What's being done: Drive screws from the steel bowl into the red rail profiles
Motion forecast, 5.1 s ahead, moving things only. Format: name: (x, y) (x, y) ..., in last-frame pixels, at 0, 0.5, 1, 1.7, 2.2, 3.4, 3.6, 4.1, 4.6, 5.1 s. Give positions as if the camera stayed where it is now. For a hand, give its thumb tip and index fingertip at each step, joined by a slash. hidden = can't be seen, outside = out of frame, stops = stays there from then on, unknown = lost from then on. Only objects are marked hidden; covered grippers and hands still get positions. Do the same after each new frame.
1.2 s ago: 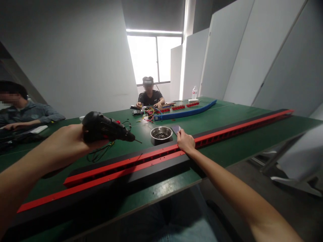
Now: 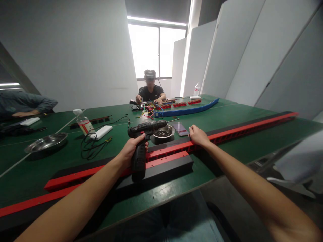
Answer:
small dark screw: hidden hidden hidden hidden (173, 127) (184, 127) stops
right hand: (188, 128)/(188, 132) (164, 131)/(164, 131) unknown

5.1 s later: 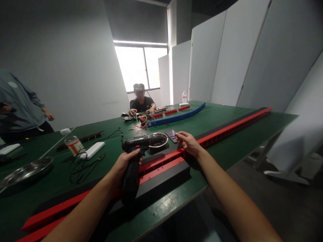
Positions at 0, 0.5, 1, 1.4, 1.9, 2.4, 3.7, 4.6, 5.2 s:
black cordless drill: (134, 154) (133, 154) (134, 154) (134, 155) (134, 155) (134, 154) (120, 139) (148, 124) (145, 125)
long red and black rail profile: (181, 151) (181, 151) (181, 151) (181, 151) (181, 151) (181, 151) (181, 151) (181, 151) (191, 145)
small dark screw: (174, 135) (174, 135) (175, 135) (173, 135) (174, 136) (174, 136) (162, 155) (158, 162) hidden
left hand: (141, 151)/(142, 158) (140, 151)/(141, 156) (140, 151)/(141, 157) (140, 150)/(141, 157) (140, 150)/(141, 156) (141, 150)/(141, 157) (126, 144)/(124, 144) (144, 133)/(142, 124) (139, 131)/(138, 124)
right hand: (176, 135)/(177, 136) (176, 135)/(177, 136) (176, 135)/(176, 136) (175, 136)/(174, 138) (176, 135)/(176, 138) (176, 134)/(176, 139) (172, 136)/(173, 142) (171, 138)/(173, 143) (195, 133)/(195, 135)

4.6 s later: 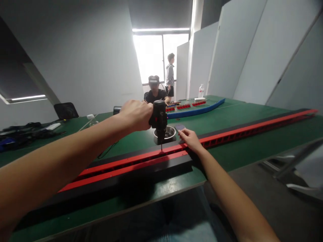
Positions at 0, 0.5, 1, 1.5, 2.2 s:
black cordless drill: (156, 116) (154, 117) (139, 116) (124, 116) (144, 138)
long red and black rail profile: (197, 143) (199, 141) (199, 141) (182, 146) (175, 148)
right hand: (178, 131)/(180, 136) (206, 130)/(205, 132) (206, 128)/(206, 131) (185, 133)/(186, 136) (204, 129)/(204, 133)

